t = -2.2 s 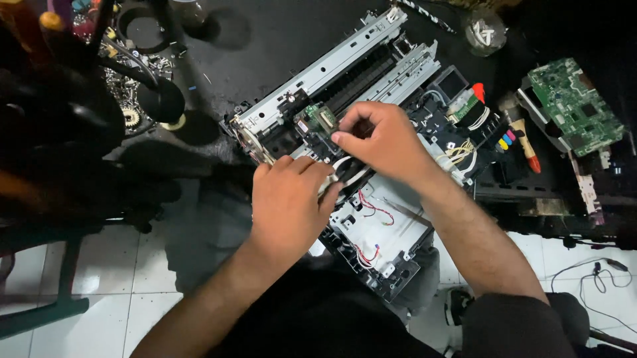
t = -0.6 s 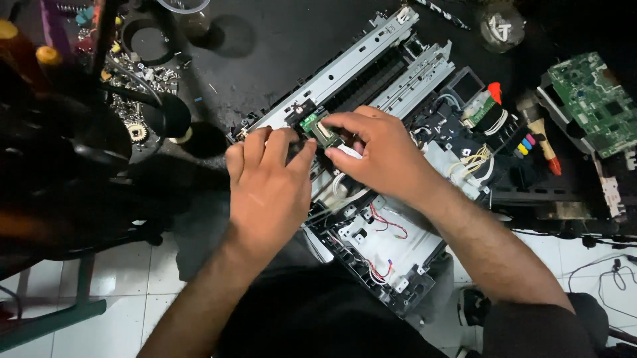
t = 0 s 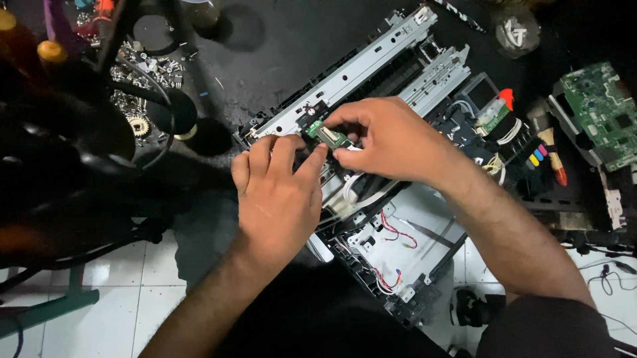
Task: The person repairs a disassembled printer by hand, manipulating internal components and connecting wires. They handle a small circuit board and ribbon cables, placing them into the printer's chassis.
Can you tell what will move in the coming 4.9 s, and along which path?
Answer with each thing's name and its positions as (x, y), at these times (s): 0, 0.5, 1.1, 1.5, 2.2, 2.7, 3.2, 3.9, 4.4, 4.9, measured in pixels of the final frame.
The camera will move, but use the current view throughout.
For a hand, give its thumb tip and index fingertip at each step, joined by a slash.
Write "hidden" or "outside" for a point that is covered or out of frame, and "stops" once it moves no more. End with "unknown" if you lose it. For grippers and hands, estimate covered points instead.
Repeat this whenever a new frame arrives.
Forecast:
white flat ribbon cable: (350, 181) (355, 158) (361, 158) (365, 160) (368, 161) (365, 159) (361, 159) (359, 158) (358, 156) (365, 161)
clear ink tubes with white connector: (330, 219) (330, 219) (296, 229) (273, 235) (277, 237) (274, 237) (271, 236) (270, 237) (267, 236) (273, 233)
left hand: (310, 178)/(323, 153) (309, 175)/(319, 153) (316, 176)/(330, 159) (362, 195)/(359, 178) (364, 197)/(365, 188) (362, 195)/(358, 193) (362, 189)/(352, 182) (361, 188)/(355, 182) (358, 187)/(352, 185) (367, 182)/(373, 167)
right hand: (337, 153)/(321, 127) (348, 143)/(331, 125) (366, 143)/(353, 140) (384, 174)/(382, 163) (382, 167)/(389, 177) (379, 167)/(393, 178) (380, 173)/(391, 173) (379, 175)/(380, 171) (377, 174)/(380, 173) (391, 171)/(389, 167)

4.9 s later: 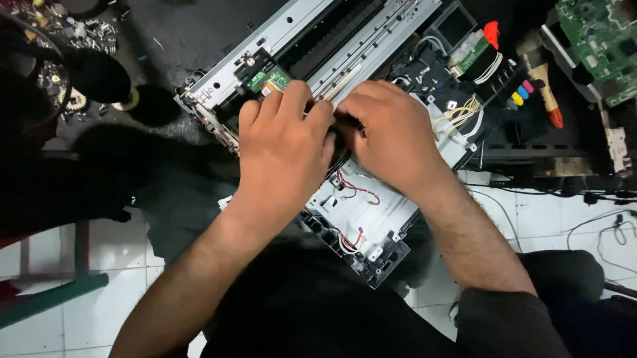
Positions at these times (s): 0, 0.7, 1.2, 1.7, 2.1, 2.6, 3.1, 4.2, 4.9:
white flat ribbon cable: (316, 114) (331, 120) (332, 119) (329, 115) (332, 117) (328, 119) hidden hidden (306, 109)
left hand: (321, 138)/(319, 119) (315, 120)/(324, 109) (321, 122)/(327, 105) (313, 115)/(318, 108) (314, 105)/(320, 107) (313, 113)/(321, 109) (324, 121)/(320, 117) (329, 115)/(320, 130) (252, 168)/(250, 150)
right hand: (347, 123)/(343, 119) (344, 125)/(364, 129) (350, 124)/(363, 127) (348, 122)/(354, 121) (349, 124)/(356, 121) (349, 126)/(358, 127) (349, 117)/(360, 124) (352, 112)/(355, 126) (355, 120)/(317, 111)

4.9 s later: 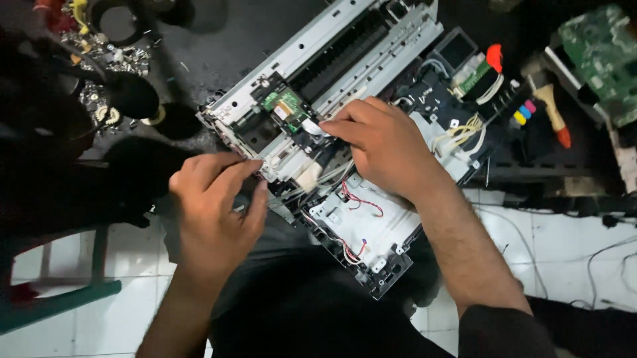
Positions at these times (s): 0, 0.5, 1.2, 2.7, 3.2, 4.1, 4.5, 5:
small green circuit board (printhead): (286, 108) (284, 107) (300, 148) (300, 148) (300, 148) (298, 141) stops
white flat ribbon cable: (314, 127) (308, 127) (325, 143) stops
disassembled printer chassis: (350, 134) (350, 134) (350, 134) (365, 107) (358, 115) stops
left hand: (263, 180)/(261, 164) (287, 154)/(284, 130) (240, 155)/(194, 103) (225, 207)/(218, 181) (260, 177)/(260, 162) (292, 170)/(286, 144) (292, 166)/(289, 150) (296, 183)/(291, 152)
right hand: (360, 137)/(324, 130) (359, 140)/(306, 127) (494, 179)/(518, 133) (437, 270)/(441, 243) (332, 235)/(334, 190) (304, 180)/(302, 150) (307, 178)/(300, 149) (309, 175)/(305, 151)

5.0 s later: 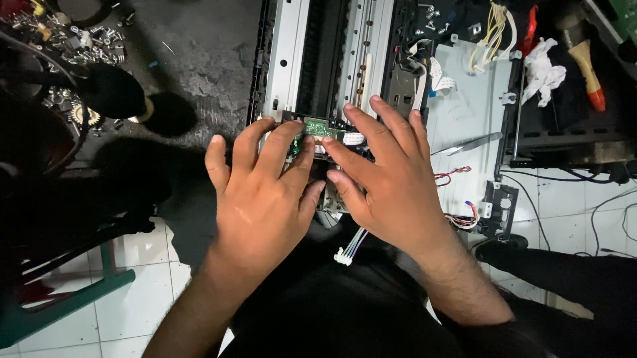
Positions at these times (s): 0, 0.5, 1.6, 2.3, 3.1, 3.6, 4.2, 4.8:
left hand: (318, 182)/(311, 149) (316, 185)/(309, 157) (319, 183)/(309, 153) (321, 199)/(310, 150) (316, 174)/(309, 150) (316, 149)/(317, 136) (295, 133)/(309, 139) (292, 133)/(308, 140)
right hand: (332, 173)/(326, 146) (332, 171)/(325, 146) (331, 176)/(328, 152) (336, 179)/(322, 143) (330, 176)/(321, 138) (341, 165)/(343, 145) (334, 149)/(337, 152) (329, 147)/(330, 145)

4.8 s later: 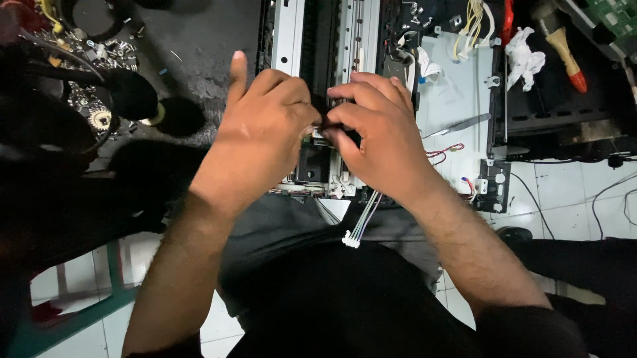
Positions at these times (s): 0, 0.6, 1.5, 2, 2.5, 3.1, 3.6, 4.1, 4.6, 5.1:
small green circuit board (printhead): (317, 129) (320, 131) (319, 131) (322, 128) (324, 125) (334, 138) (328, 165) (329, 160) (329, 160) hidden
white flat ribbon cable: (353, 127) (353, 127) (353, 127) (353, 127) (353, 127) (353, 127) (353, 127) (353, 127) (353, 127) (365, 159)
black printhead carriage: (316, 151) (316, 151) (316, 151) (316, 151) (316, 151) (316, 161) (320, 182) (351, 181) stops
left hand: (296, 120)/(311, 125) (295, 119)/(302, 129) (287, 107)/(295, 128) (294, 104)/(304, 128) (307, 173)/(302, 116) (315, 159)/(327, 119) (311, 177)/(316, 149) (264, 179)/(267, 138) (321, 175)/(321, 153) (349, 152)/(344, 162)
right hand: (331, 131)/(331, 129) (339, 130)/(331, 122) (345, 135)/(349, 136) (351, 138)/(345, 135) (495, 190)/(507, 174) (474, 206)/(479, 193) (423, 235)/(430, 221) (358, 217)/(354, 224) (363, 205)/(377, 212) (365, 210)/(378, 218)

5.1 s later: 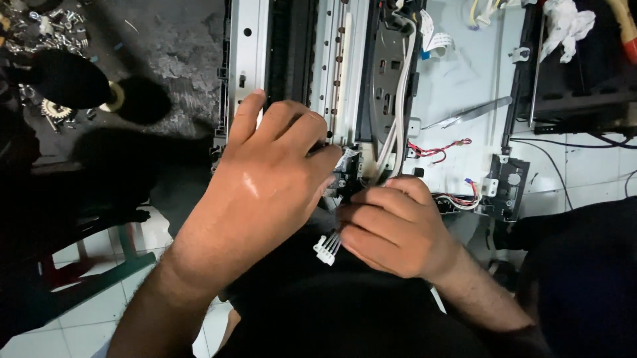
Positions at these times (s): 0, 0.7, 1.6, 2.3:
clear ink tubes with white connector: (330, 244) (328, 231) stops
left hand: (320, 156)/(313, 170) (332, 154)/(325, 154) (328, 164)/(328, 148) (339, 151)/(335, 162)
right hand: (338, 226)/(354, 233) (369, 170)/(366, 144) (363, 160)/(358, 165) (412, 184)/(402, 181)

